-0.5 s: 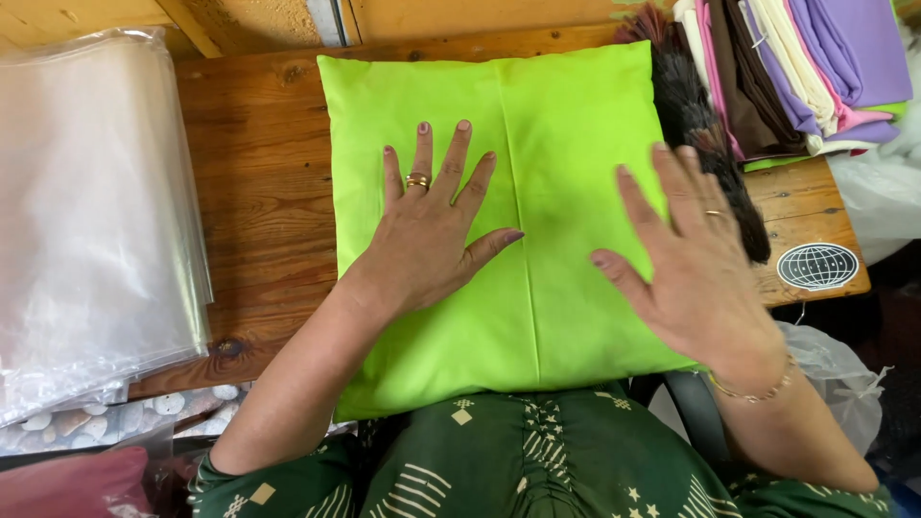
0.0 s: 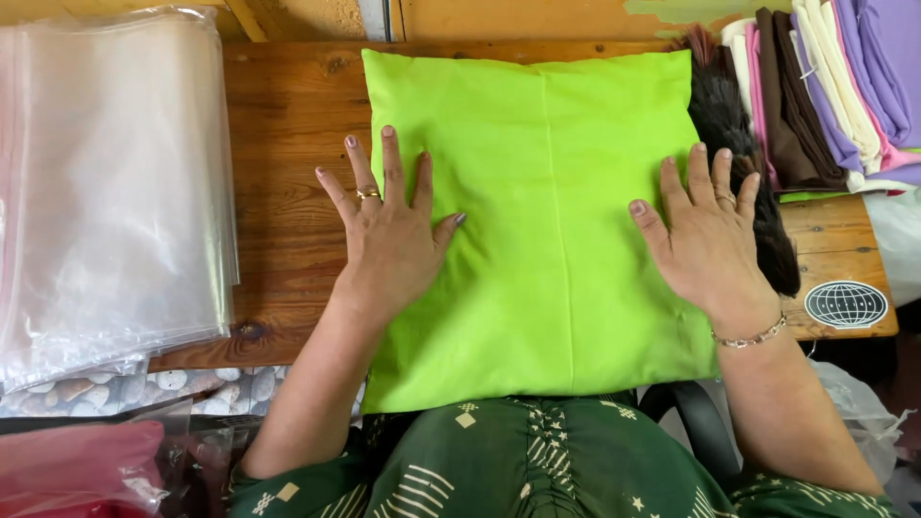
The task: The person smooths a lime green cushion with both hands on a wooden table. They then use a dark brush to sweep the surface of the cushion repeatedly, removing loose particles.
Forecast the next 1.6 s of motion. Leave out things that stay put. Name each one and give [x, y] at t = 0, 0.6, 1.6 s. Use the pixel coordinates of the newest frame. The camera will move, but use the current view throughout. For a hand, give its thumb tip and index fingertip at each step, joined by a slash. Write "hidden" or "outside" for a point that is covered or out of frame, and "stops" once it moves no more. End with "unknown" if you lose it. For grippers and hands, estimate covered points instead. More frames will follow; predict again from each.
left hand: [464, 213]/[424, 152] [555, 306]/[548, 222] [558, 284]/[554, 207]
right hand: [637, 203]/[670, 159] [611, 113]/[637, 78] [670, 193]/[652, 165]

